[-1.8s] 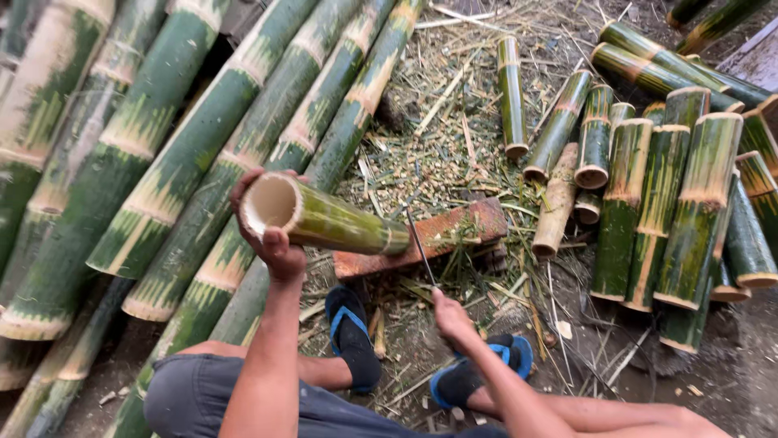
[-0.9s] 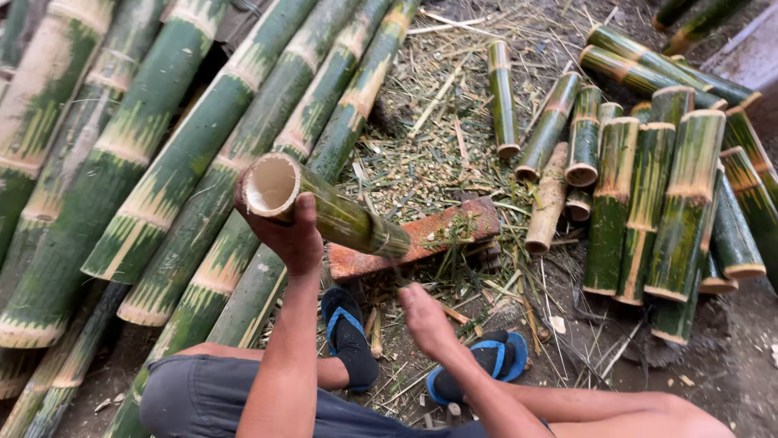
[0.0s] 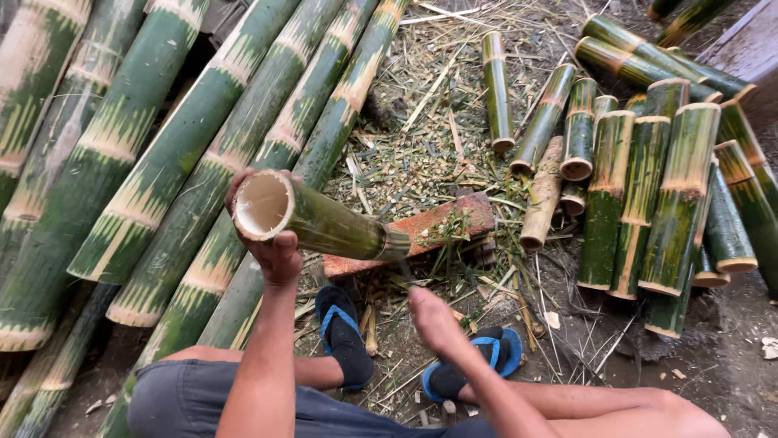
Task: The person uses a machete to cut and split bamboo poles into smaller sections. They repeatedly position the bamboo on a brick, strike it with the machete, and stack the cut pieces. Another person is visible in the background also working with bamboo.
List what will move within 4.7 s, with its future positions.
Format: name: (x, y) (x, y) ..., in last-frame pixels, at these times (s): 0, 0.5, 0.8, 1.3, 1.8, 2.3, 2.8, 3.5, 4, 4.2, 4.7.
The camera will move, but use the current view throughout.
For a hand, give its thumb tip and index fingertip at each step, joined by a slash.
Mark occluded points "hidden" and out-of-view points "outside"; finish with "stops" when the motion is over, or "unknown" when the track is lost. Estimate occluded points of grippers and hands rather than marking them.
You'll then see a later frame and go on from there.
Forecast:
green bamboo tube: (319, 223) (314, 230) (317, 219) (281, 206) (274, 204) (259, 199) (253, 208) (259, 211) (253, 202) (248, 205) (248, 208)
machete with blue handle: (404, 268) (365, 258) (426, 260) (420, 274) (424, 265) (388, 221) (389, 223) (388, 243) (387, 216) (394, 214) (392, 207)
left hand: (283, 240)/(248, 173) (274, 243)/(244, 181) (262, 229)/(265, 186) (309, 225)/(278, 201) (339, 227)/(304, 208) (324, 223)/(300, 210) (319, 229)/(300, 217) (324, 239)/(311, 219) (329, 229)/(296, 213) (326, 230)/(293, 216) (324, 230)/(306, 219)
right hand: (420, 296)/(422, 311) (397, 310)/(403, 317) (435, 298)/(438, 312) (418, 311)/(424, 311) (423, 301)/(431, 295) (398, 262)/(404, 256) (399, 261)/(407, 255) (407, 275)/(413, 271) (401, 265)/(408, 262) (397, 258)/(404, 257) (398, 254)/(405, 253)

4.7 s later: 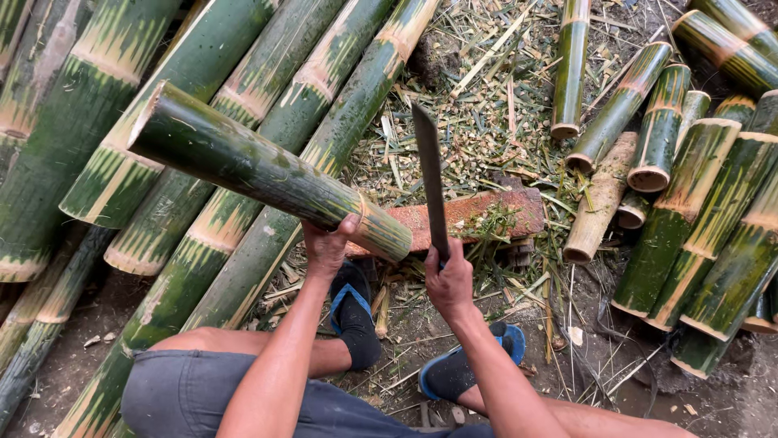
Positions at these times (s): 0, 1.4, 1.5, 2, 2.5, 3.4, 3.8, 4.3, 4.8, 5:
machete with blue handle: (434, 195) (428, 200) (413, 216) (408, 212) (409, 213) (416, 221) (405, 214) (407, 214) (424, 208) (443, 198)
left hand: (356, 216)/(335, 196) (357, 215)/(317, 189) (361, 219)/(318, 191) (358, 219)/(328, 188) (355, 230)/(334, 199) (352, 223)/(309, 192) (354, 225)/(321, 191) (349, 229)/(325, 196) (350, 226)/(301, 195) (350, 221)/(302, 194)
right hand: (431, 250)/(439, 250) (429, 254)/(435, 253) (424, 257)/(430, 254) (423, 255)/(431, 253) (426, 260)/(431, 256) (425, 262)/(432, 254) (426, 258)/(433, 253) (423, 262)/(430, 257) (432, 266)/(439, 262) (440, 262)/(449, 258)

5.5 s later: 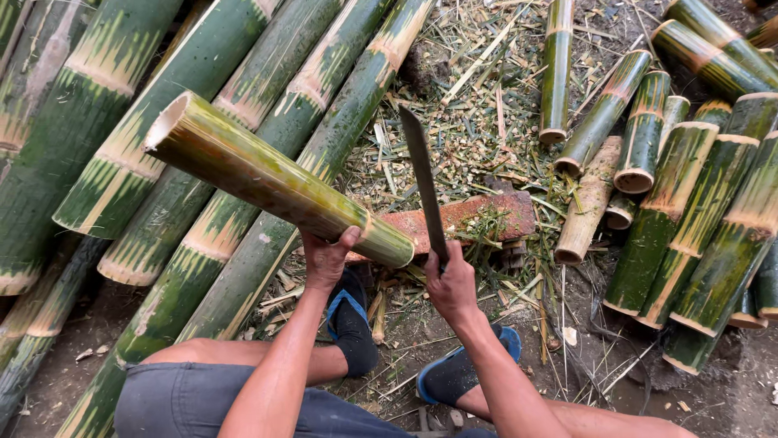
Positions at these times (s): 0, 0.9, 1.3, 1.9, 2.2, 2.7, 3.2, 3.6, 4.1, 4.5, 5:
machete with blue handle: (429, 195) (413, 231) (430, 197) (423, 204) (416, 211) (412, 234) (433, 204) (419, 202) (414, 238) (427, 204) (420, 212)
left hand: (358, 231)/(322, 203) (346, 232)/(304, 196) (352, 230)/(311, 193) (351, 233)/(323, 201) (349, 237)/(327, 204) (346, 235)/(303, 192) (354, 225)/(311, 191) (346, 232)/(312, 199) (343, 237)/(309, 195) (353, 226)/(323, 192) (352, 226)/(326, 199)
right hand: (431, 257)/(439, 255) (429, 275)/(435, 271) (432, 259)/(440, 257) (430, 258)/(435, 258) (433, 263)/(439, 258) (427, 278)/(433, 273) (432, 261)/(440, 259) (430, 262)/(436, 262) (431, 284)/(436, 276) (434, 264)/(440, 263) (431, 256)/(436, 254)

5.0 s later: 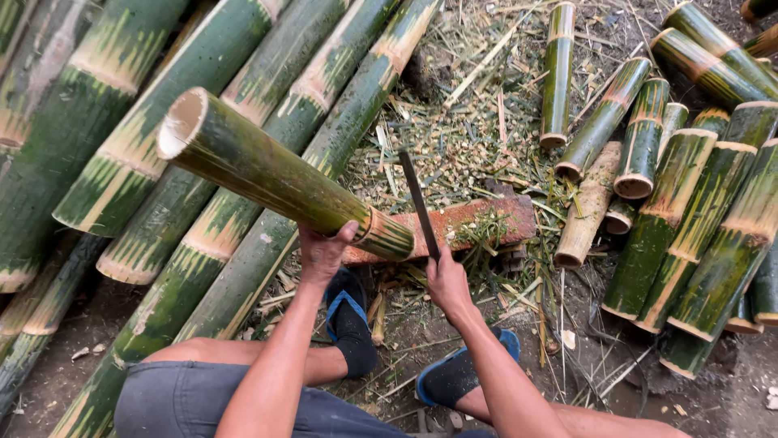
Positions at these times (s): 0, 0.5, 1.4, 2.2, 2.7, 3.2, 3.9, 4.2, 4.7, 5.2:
green bamboo tube: (282, 180) (288, 189) (290, 182) (292, 185) (286, 185) (281, 193) (284, 193) (280, 198) (272, 202) (272, 204)
machete with blue handle: (422, 213) (417, 224) (428, 204) (418, 236) (437, 201) (427, 211) (429, 205) (414, 236) (431, 205) (428, 202)
left hand: (356, 226)/(330, 199) (357, 235)/(341, 205) (358, 232)/(318, 201) (367, 234)/(320, 200) (363, 228)/(322, 201) (360, 233)/(333, 208) (354, 237)/(332, 207) (354, 242)/(321, 209) (354, 232)/(337, 213) (350, 237)/(342, 219)
right hand: (433, 257)/(437, 255) (432, 262)/(439, 258) (435, 268)/(442, 267) (433, 268)/(441, 264) (440, 264)/(448, 263) (437, 266)/(443, 264) (434, 262)/(440, 259) (428, 284)/(436, 281) (433, 263)/(440, 260) (431, 260)/(439, 257)

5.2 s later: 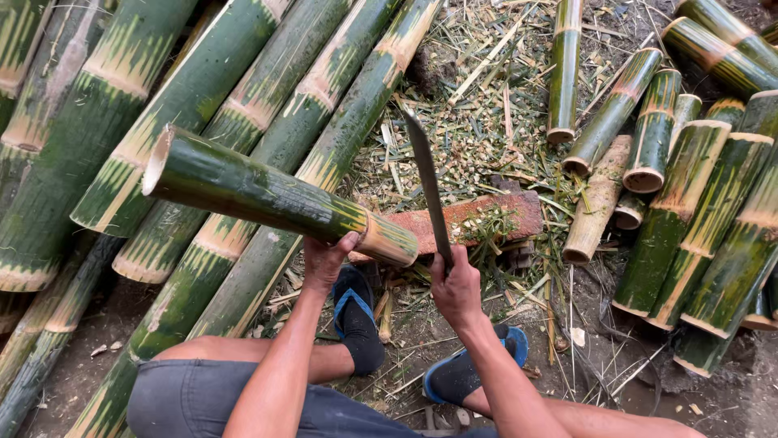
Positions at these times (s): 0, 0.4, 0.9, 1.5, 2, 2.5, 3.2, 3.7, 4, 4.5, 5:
green bamboo tube: (278, 202) (294, 207) (478, 247) (381, 197) (302, 172) (285, 178) (289, 181) (290, 183) (292, 185) (289, 187) (285, 192)
machete with blue handle: (433, 198) (422, 235) (430, 200) (440, 225) (457, 193) (420, 215) (432, 193) (443, 192) (417, 214) (423, 230) (439, 207)
left hand: (355, 233)/(347, 216) (347, 233)/(333, 210) (408, 246)/(458, 252) (426, 251)/(383, 202) (364, 202)/(307, 180) (358, 212)/(314, 192) (366, 221)/(313, 194) (367, 228)/(338, 200) (370, 231)/(342, 203) (358, 232)/(309, 197) (358, 224)/(320, 202)
right hand: (437, 256)/(444, 253) (428, 281)/(439, 273) (437, 296)/(449, 271) (448, 288)/(457, 263) (448, 260)/(459, 255) (434, 265)/(439, 261) (435, 251)/(440, 250) (442, 253)/(449, 251) (437, 264)/(441, 261) (433, 273)/(440, 270) (439, 258)/(444, 255)

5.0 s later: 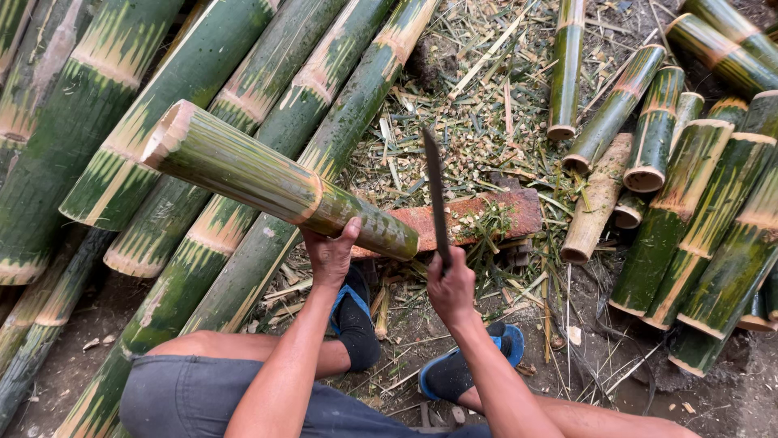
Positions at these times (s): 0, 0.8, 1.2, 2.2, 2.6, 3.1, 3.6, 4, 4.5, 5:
green bamboo tube: (281, 187) (285, 184) (288, 184) (297, 174) (291, 176) (287, 178) (299, 177) (279, 185) stops
machete with blue handle: (438, 204) (425, 201) (421, 225) (427, 194) (436, 199) (422, 206) (423, 230) (429, 210) (421, 218) (423, 215)
left hand: (355, 221)/(317, 198) (358, 228)/(337, 203) (359, 233)/(343, 202) (371, 222)/(315, 194) (362, 223)/(317, 190) (357, 225)/(322, 194) (356, 241)/(338, 193) (345, 220)/(295, 194) (350, 220)/(291, 199) (350, 225)/(320, 196)
right hand: (436, 255)/(442, 253) (437, 255)/(443, 252) (430, 270)/(437, 266) (432, 255)/(440, 254) (443, 257)/(451, 254) (438, 260)/(443, 256) (438, 274)/(444, 271) (436, 264)/(443, 261) (431, 262)/(438, 259) (433, 256)/(440, 253)

